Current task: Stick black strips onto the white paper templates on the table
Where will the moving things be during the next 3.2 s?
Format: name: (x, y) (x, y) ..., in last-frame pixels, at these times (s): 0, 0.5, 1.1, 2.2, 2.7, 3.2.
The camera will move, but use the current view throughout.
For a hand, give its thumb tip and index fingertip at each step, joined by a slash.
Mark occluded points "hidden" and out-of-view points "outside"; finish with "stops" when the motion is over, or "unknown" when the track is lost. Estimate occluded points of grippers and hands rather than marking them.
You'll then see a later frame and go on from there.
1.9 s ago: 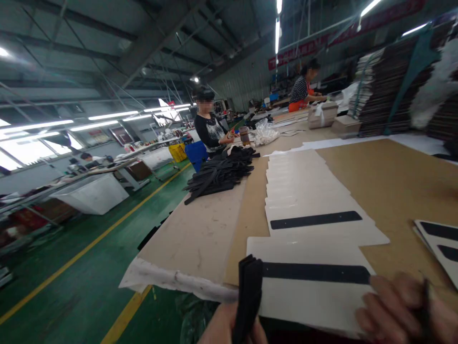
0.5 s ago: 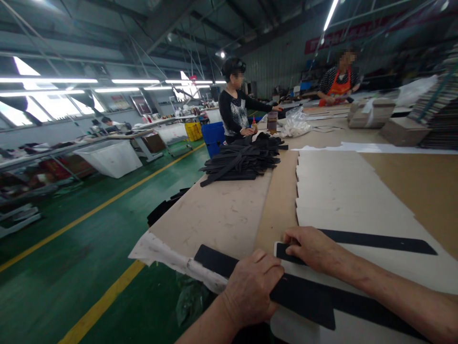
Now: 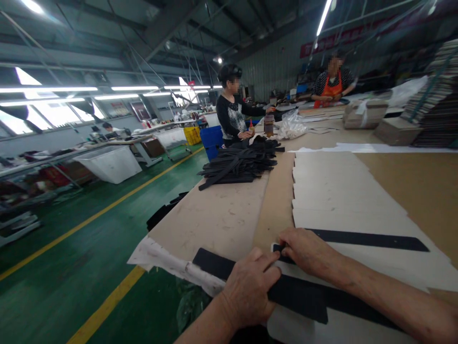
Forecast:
bundle of black strips: (259, 283) (251, 278) (245, 275) hidden hidden hidden
black strip: (336, 269) (344, 264) (336, 263) (327, 267) (326, 266) (325, 264)
left hand: (275, 295)/(280, 277) (266, 292)/(281, 275) (257, 285)/(279, 269) unknown
right hand: (287, 249)/(283, 253) (395, 275)/(389, 274) (408, 275)/(404, 274) (413, 278)/(426, 282) (407, 277)/(417, 285) (411, 279)/(401, 284)

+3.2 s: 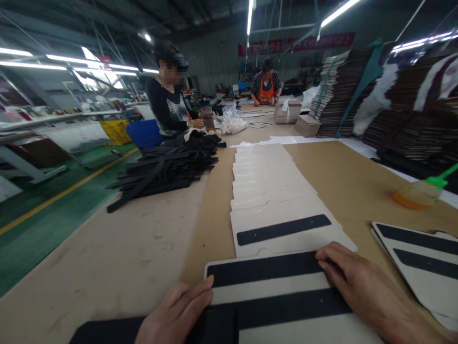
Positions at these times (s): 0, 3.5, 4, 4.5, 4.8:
bundle of black strips: hidden hidden hidden (208, 308) (201, 299)
white template with black backing: (284, 316) outside outside stops
right hand: (326, 260)/(320, 264) outside unknown

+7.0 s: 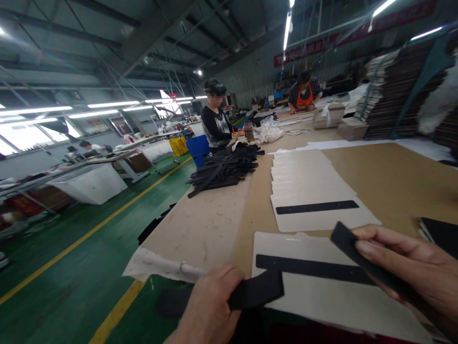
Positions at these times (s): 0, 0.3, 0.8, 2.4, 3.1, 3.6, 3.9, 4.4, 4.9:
bundle of black strips: (222, 296) (244, 268) (246, 269) (236, 263) (231, 261) (232, 261) (232, 260) (236, 257) (238, 257)
black strip: (392, 284) (340, 259) (306, 245) (308, 243) (302, 240) stops
left hand: (235, 296)/(245, 292) (253, 278)/(267, 253) (259, 273)/(266, 257) (248, 273)/(264, 254) (243, 268)/(262, 252) (244, 267)/(262, 251) (245, 265)/(262, 250) (250, 263)/(268, 242) (260, 260)/(272, 242)
right hand: (351, 245)/(347, 249) (286, 231)/(293, 238) (269, 236)/(271, 240) unknown

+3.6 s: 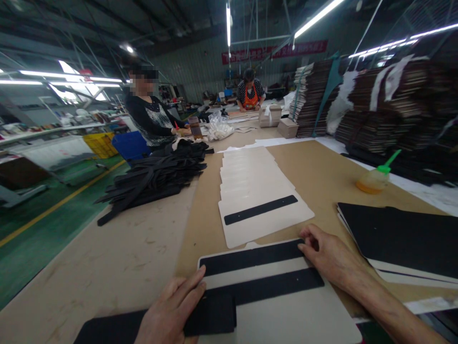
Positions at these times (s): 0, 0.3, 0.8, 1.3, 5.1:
bundle of black strips: (161, 324) (160, 324) (166, 317) (171, 314) outside
black strip: (253, 257) (254, 257) (254, 260) (253, 260) (440, 258)
left hand: (182, 322)/(208, 287) (184, 318)/(208, 286) (191, 314)/(215, 271) (203, 303)/(220, 269) outside
right hand: (303, 244)/(302, 241) (304, 245)/(304, 243) (314, 254)/(294, 253) (306, 260)/(273, 249) unknown

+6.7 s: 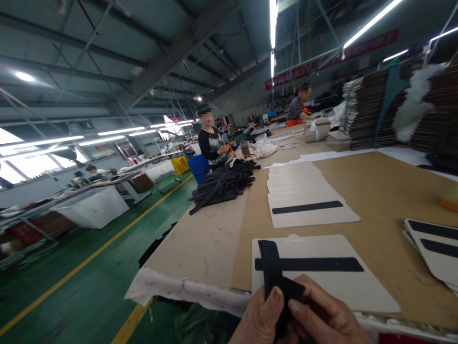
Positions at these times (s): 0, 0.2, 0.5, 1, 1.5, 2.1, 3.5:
bundle of black strips: (273, 290) (267, 296) (214, 295) (242, 272) (245, 274) (245, 274) (233, 271)
black strip: (288, 304) (291, 319) (388, 256) (309, 244) (303, 247) (303, 247) (298, 244)
left hand: (277, 284)/(304, 318) (276, 307)/(294, 326) (232, 293)/(236, 296) (257, 280)/(263, 262) (260, 284)/(262, 264) (260, 283)/(262, 265) (246, 277)/(261, 260)

